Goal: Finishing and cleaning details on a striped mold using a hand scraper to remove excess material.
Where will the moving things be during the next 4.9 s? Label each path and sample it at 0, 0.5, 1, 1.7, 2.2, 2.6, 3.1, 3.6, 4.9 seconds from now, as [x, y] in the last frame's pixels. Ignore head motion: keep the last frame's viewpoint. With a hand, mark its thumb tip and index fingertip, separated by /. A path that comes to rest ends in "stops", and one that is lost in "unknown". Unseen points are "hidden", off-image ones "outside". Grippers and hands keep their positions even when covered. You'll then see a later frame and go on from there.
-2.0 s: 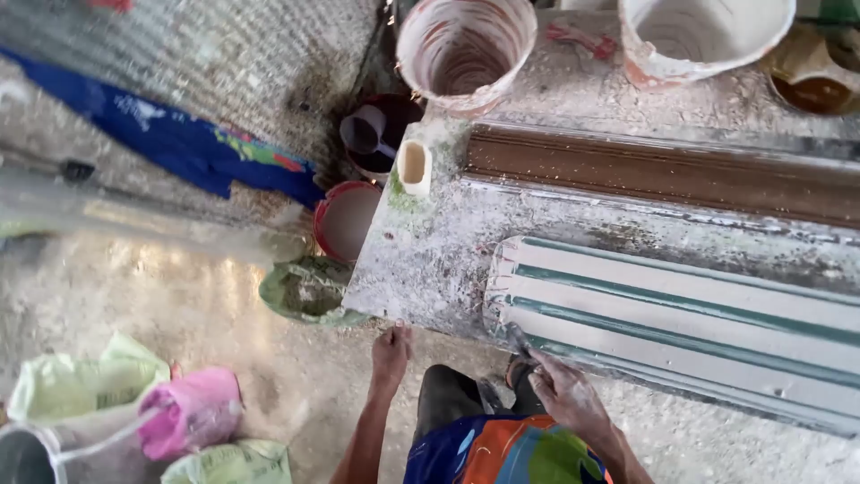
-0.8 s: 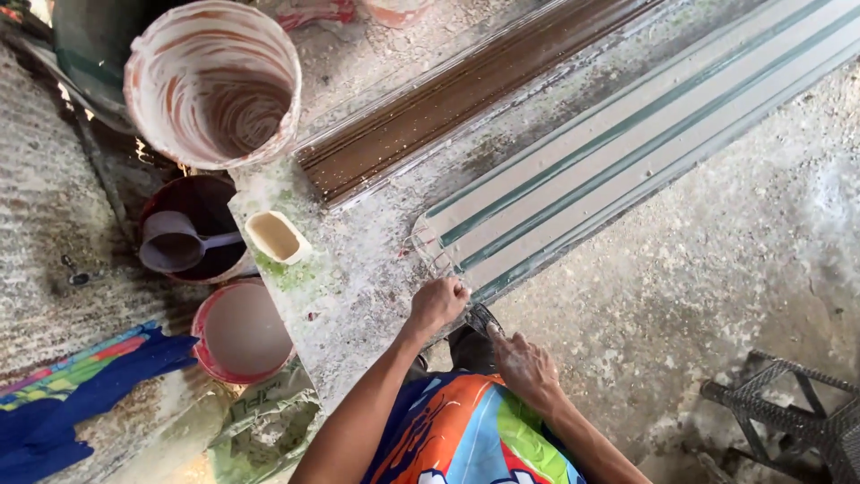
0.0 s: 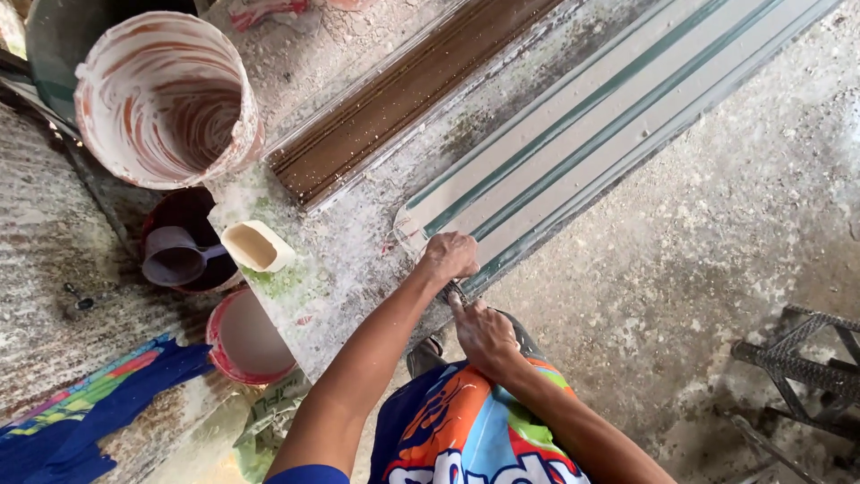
left hand: [467, 266]/[459, 265] [470, 268]/[462, 266] [470, 268]/[466, 265] [477, 270]/[471, 267] [477, 271]/[470, 268] [478, 266]/[468, 262] [479, 272]/[469, 268] [412, 246]/[407, 256] [446, 237]/[440, 237]
right hand: [471, 321]/[456, 297] [484, 334]/[472, 310] [474, 327]/[459, 303] [478, 328]/[465, 307] [479, 337]/[471, 312] [470, 319]/[459, 297] [472, 329]/[461, 303] [469, 315]/[460, 290] [469, 317]/[463, 292]

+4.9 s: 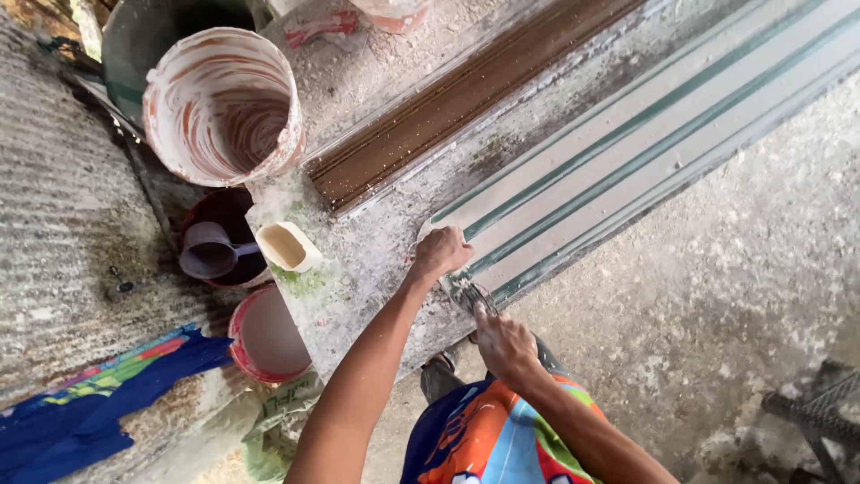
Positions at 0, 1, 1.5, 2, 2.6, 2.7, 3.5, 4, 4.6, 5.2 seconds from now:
small metal hand scraper: [476, 300] [469, 302] [465, 281] [462, 280] [459, 281] [465, 289] [455, 279] [456, 276] [460, 284] [457, 284]
right hand: [485, 332]/[481, 307] [483, 335]/[474, 311] [466, 309]/[460, 290] [465, 308]/[465, 284] [468, 299]/[460, 283] [473, 306]/[468, 293] [461, 294]/[456, 290] [462, 290]/[459, 280] [465, 306]/[459, 289] [461, 311]/[458, 298]

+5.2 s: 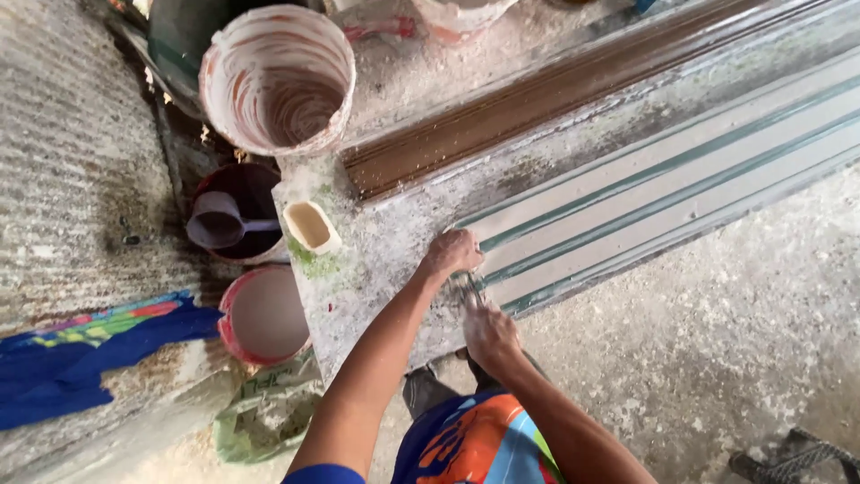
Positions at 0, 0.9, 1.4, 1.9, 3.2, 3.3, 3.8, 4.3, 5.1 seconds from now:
small metal hand scraper: [470, 290] [470, 276] [491, 270] [473, 264] [460, 265] [457, 262] [455, 263] [460, 272] [448, 253]
left hand: [476, 257]/[471, 258] [480, 251]/[475, 260] [440, 299]/[437, 306] [438, 257]/[432, 261] [473, 227]/[462, 230] stops
right hand: [471, 317]/[468, 305] [475, 300]/[469, 278] [503, 299]/[495, 283] [485, 291]/[475, 275] [471, 286]/[462, 271] [463, 290]/[456, 273] [465, 277]/[458, 269] [470, 290]/[463, 283] [456, 268]/[448, 252]

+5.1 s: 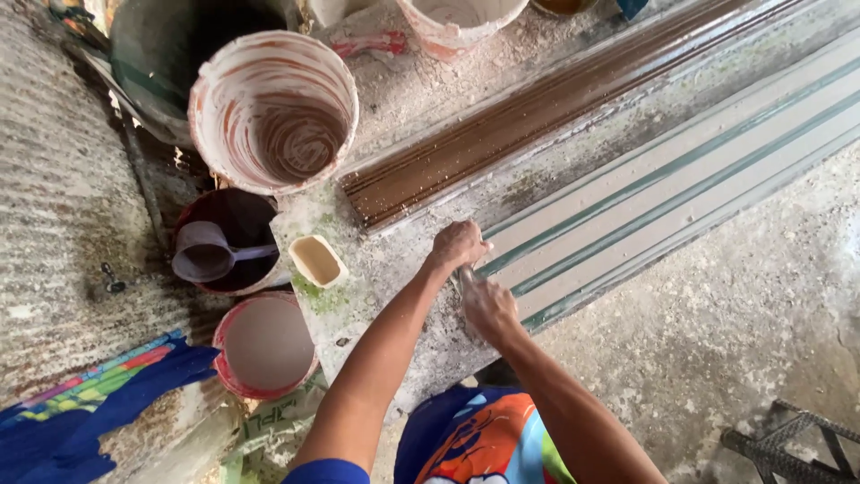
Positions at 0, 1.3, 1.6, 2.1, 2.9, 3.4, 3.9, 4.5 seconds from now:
small metal hand scraper: [465, 274] [474, 298] [465, 288] [471, 293] [363, 400] [375, 482] [396, 399] [527, 279]
left hand: [487, 248]/[477, 252] [477, 247]/[473, 252] [480, 248]/[475, 254] [464, 250]/[461, 256] outside [347, 475]/[361, 473] outside [461, 295]/[443, 290]
right hand: [475, 289]/[464, 272] [484, 324]/[478, 304] [472, 308]/[466, 288] [479, 321]/[471, 296] [382, 402]/[396, 403] [385, 479]/outside [418, 423]/[424, 416] [545, 293]/[532, 277]

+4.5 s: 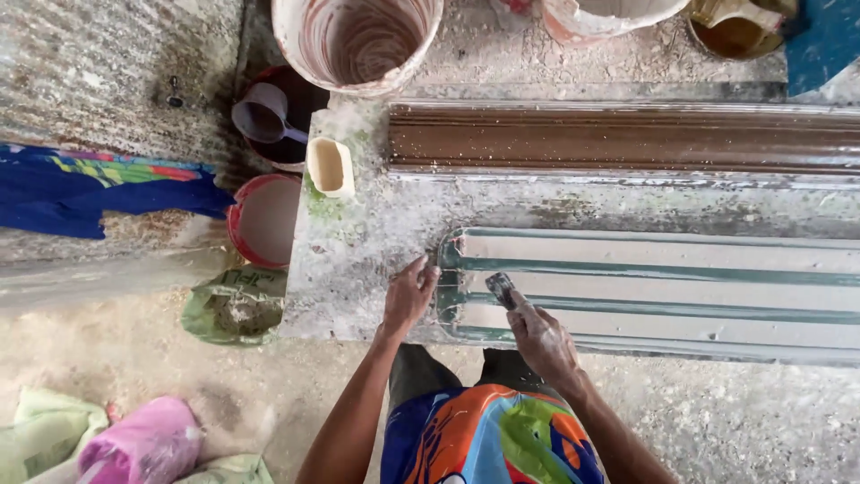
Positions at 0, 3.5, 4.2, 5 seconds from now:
small metal hand scraper: [504, 292] hidden outside outside
left hand: [439, 270]/[429, 257] outside outside outside

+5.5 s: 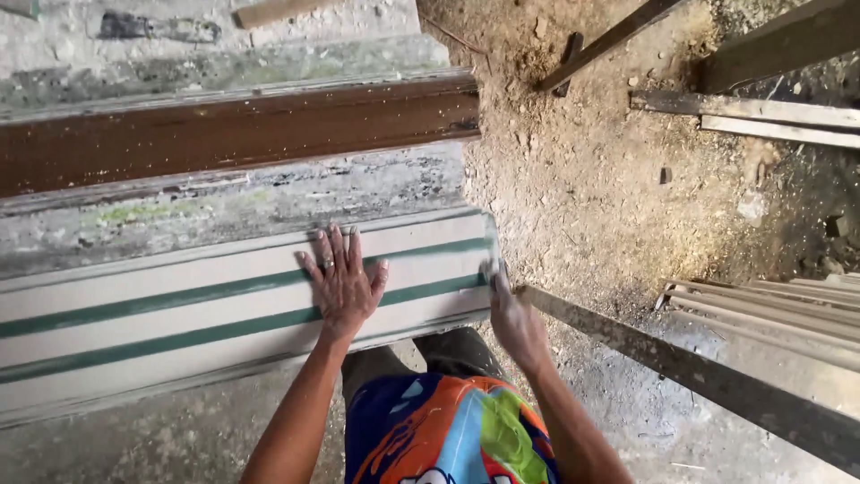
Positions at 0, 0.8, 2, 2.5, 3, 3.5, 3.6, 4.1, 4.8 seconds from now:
small metal hand scraper: [494, 270] [486, 235] [499, 267] [507, 301] [517, 261] [546, 314] [530, 319] [512, 268] [497, 233]
left hand: [387, 265]/[354, 232] [387, 262]/[355, 229] [385, 263]/[354, 229] [386, 263]/[354, 230] [386, 261]/[353, 228] [388, 262]/[352, 227] [388, 263]/[351, 228] [388, 260]/[351, 228] [321, 259]/[263, 247]
right hand: [495, 304]/[495, 283] [488, 261]/[485, 245] [502, 281]/[498, 257] [506, 315]/[505, 305] [523, 253]/[537, 250] [549, 329]/[542, 334] [537, 335]/[534, 338] [519, 286]/[517, 299] [505, 252]/[504, 234]

